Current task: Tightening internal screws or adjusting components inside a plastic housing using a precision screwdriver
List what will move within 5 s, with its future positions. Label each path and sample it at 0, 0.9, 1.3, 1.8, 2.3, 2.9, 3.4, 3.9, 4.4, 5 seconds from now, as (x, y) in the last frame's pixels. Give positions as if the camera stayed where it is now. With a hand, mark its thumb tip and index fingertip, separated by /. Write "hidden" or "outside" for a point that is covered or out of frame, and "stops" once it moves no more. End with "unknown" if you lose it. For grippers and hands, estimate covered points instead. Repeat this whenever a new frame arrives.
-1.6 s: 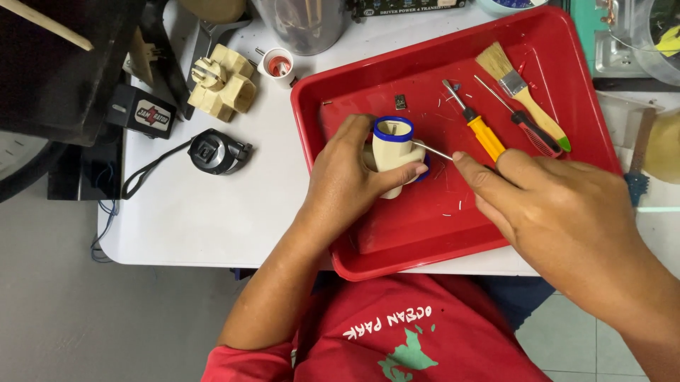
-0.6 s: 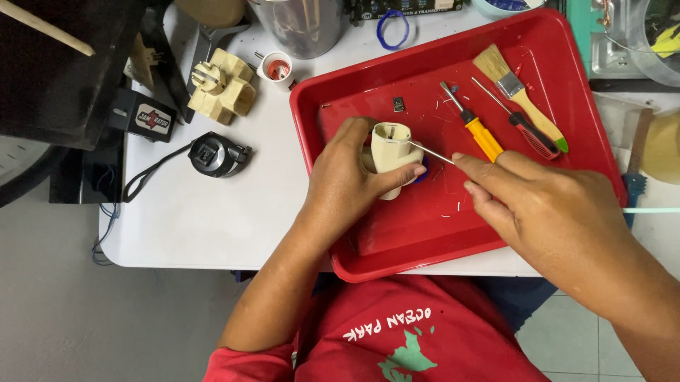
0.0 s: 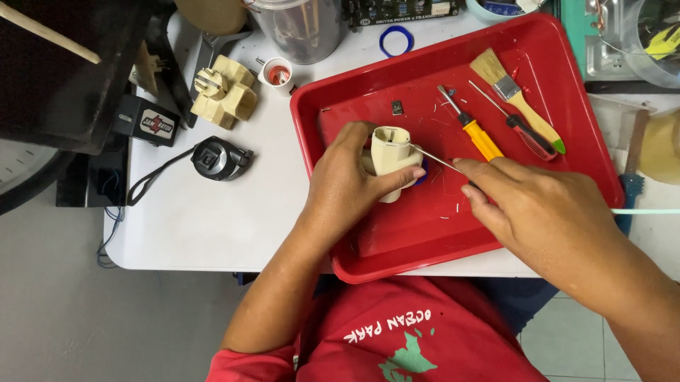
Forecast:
blue plastic ring: (396, 41) (396, 41) (391, 42) (386, 31) (419, 94) (432, 119) (427, 123) (433, 129) (439, 127) (437, 136)
black-handled flathead screwdriver: (455, 168) (425, 27) (382, 38) (384, 34) (464, 66) (479, 91) (473, 98) (476, 102) (475, 101) (453, 116)
left hand: (422, 171)/(387, 145) (421, 183)/(383, 149) (416, 187)/(387, 151) (416, 187)/(388, 155) (421, 190)/(392, 152) (420, 191)/(394, 148) (416, 197)/(393, 143) (418, 198)/(394, 143) (415, 192)/(405, 131) (414, 186)/(408, 128)
right hand: (471, 192)/(459, 163) (418, 32)/(417, 21) (396, 36)/(391, 40) (401, 29)/(397, 13) (425, 80)/(431, 76) (451, 111)/(448, 98) (447, 122)/(443, 100) (447, 127)/(445, 107) (451, 119)/(450, 105) (444, 128)/(440, 115)

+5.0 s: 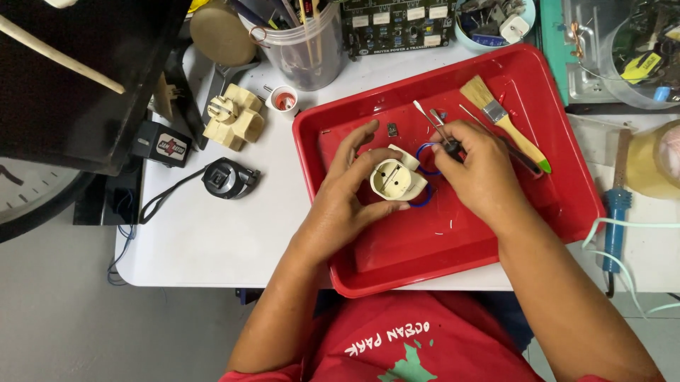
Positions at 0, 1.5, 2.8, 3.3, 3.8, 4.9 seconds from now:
cream multi-socket plug adapter: (395, 177) (312, 144) (362, 131) stops
blue plastic ring: (430, 158) (413, 168) (402, 168) (402, 168) (402, 168) hidden
black-handled flathead screwdriver: (445, 139) (413, 183) hidden hidden hidden (436, 177)
left hand: (410, 205)/(402, 152) (266, 127)/(328, 107) (312, 101)/(388, 126) (318, 103)/(388, 128) (316, 104)/(387, 127) (326, 115)/(396, 130)
right hand: (437, 150)/(433, 139) (424, 190)/(418, 177) unknown

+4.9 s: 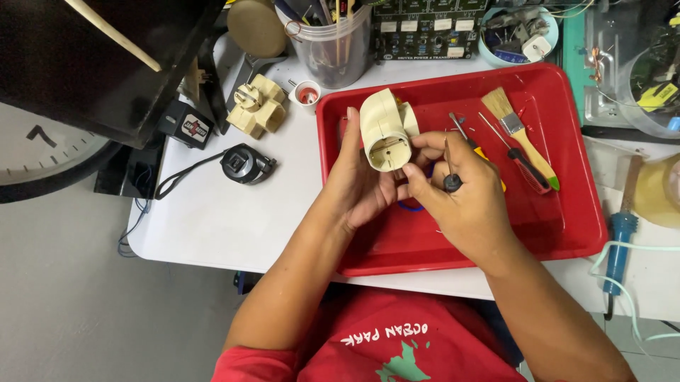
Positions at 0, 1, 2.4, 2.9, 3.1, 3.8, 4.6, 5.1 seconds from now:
cream multi-socket plug adapter: (387, 127) (385, 136) (407, 135) (415, 148) (415, 151) (422, 150) (416, 158) (413, 160)
black-handled flathead screwdriver: (452, 176) (445, 189) (474, 181) (468, 173) (470, 178) (482, 174) stops
left hand: (349, 108)/(415, 129) (358, 111)/(403, 142) (400, 162)/(386, 112) (419, 182)/(410, 132) (415, 185)/(414, 139) (423, 190)/(379, 105) (405, 155)/(419, 136) (398, 149)/(423, 152)
right hand: (409, 171)/(412, 145) (409, 175)/(403, 149) (439, 165)/(433, 140) (450, 169)/(428, 148) (441, 168)/(423, 150) (450, 173)/(437, 149) (442, 177)/(445, 131) (452, 161)/(440, 135)

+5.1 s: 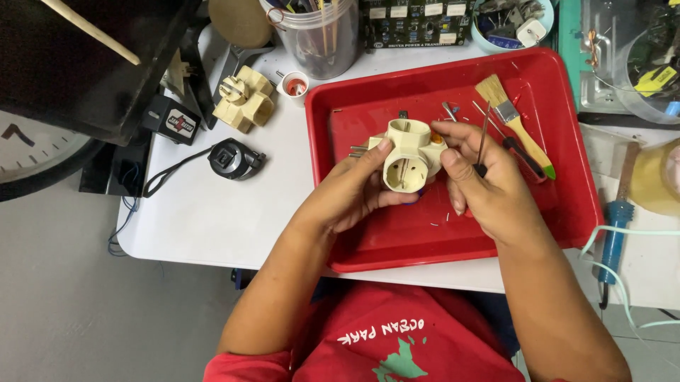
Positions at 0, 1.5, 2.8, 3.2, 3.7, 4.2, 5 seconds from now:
cream multi-socket plug adapter: (406, 153) (375, 138) (377, 141) (377, 142) (370, 141) (371, 141) (383, 146)
black-handled flathead screwdriver: (479, 163) (460, 195) (423, 183) (423, 181) (417, 173) (418, 177) (470, 188)
left hand: (389, 143)/(416, 145) (361, 136)/(372, 117) (363, 138)/(380, 124) (364, 140)/(375, 127) (369, 141)/(362, 127) (370, 141)/(362, 127) (359, 133)/(396, 139)
right hand: (445, 153)/(433, 127) (459, 214)/(451, 166) (436, 208)/(427, 179) (438, 210)/(429, 179) (444, 206)/(422, 172) (429, 205)/(422, 171) (475, 197)/(472, 175)

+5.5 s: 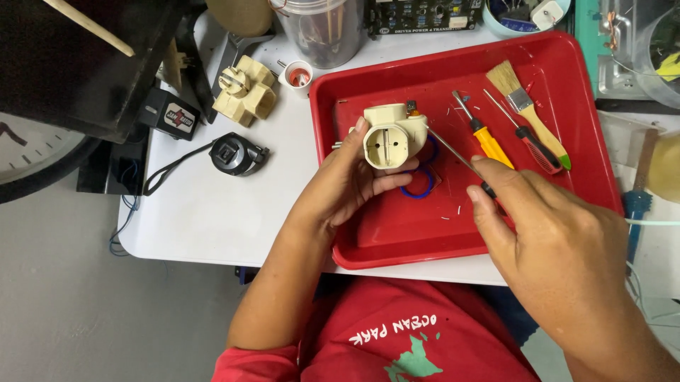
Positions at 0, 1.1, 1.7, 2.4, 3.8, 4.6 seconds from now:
cream multi-socket plug adapter: (390, 136) (406, 174) (412, 168) (413, 167) (374, 141) (372, 141)
black-handled flathead screwdriver: (480, 177) (451, 170) (450, 162) (458, 152) (412, 184) (409, 182)
left hand: (363, 122)/(404, 130) (423, 187)/(401, 113) (433, 203)/(409, 127) (387, 143)/(410, 134) (344, 121)/(390, 121) (343, 121)/(389, 121)
right hand: (481, 188)/(481, 163) (424, 180)/(416, 142) (435, 167)/(423, 140) (438, 165)/(416, 127) (429, 212)/(415, 179) (431, 209)/(415, 177)

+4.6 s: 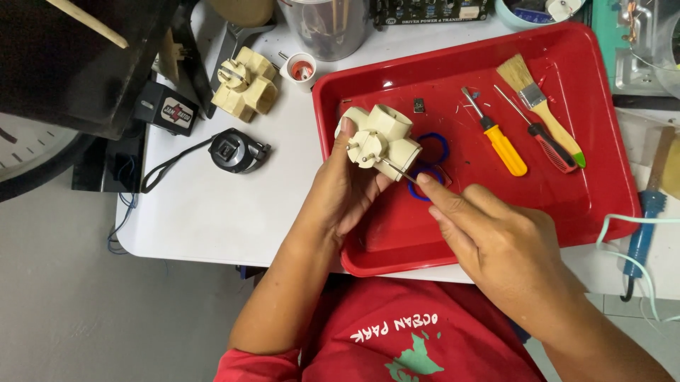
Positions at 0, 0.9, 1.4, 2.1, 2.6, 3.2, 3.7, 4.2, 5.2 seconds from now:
cream multi-socket plug adapter: (378, 140) (375, 140) (377, 142) (412, 175) (416, 170) (418, 172) (412, 175) (419, 187) (420, 186)
black-handled flathead screwdriver: (418, 184) (411, 178) (420, 185) (452, 176) (456, 167) (462, 162) (457, 176) (451, 183) (453, 187)
left hand: (349, 119)/(396, 119) (346, 115)/(391, 118) (350, 117)/(393, 121) (386, 152)/(418, 123) (408, 137)/(429, 126) (405, 154)/(423, 143) (428, 203)/(404, 136) (413, 224)/(417, 143) (415, 219)/(421, 143)
right hand: (439, 212)/(424, 179) (428, 207)/(413, 171) (437, 199)/(429, 175) (429, 180)/(420, 142) (434, 169)/(428, 138) (437, 163)/(426, 133) (442, 195)/(436, 131) (426, 228)/(414, 152) (428, 225)/(418, 155)

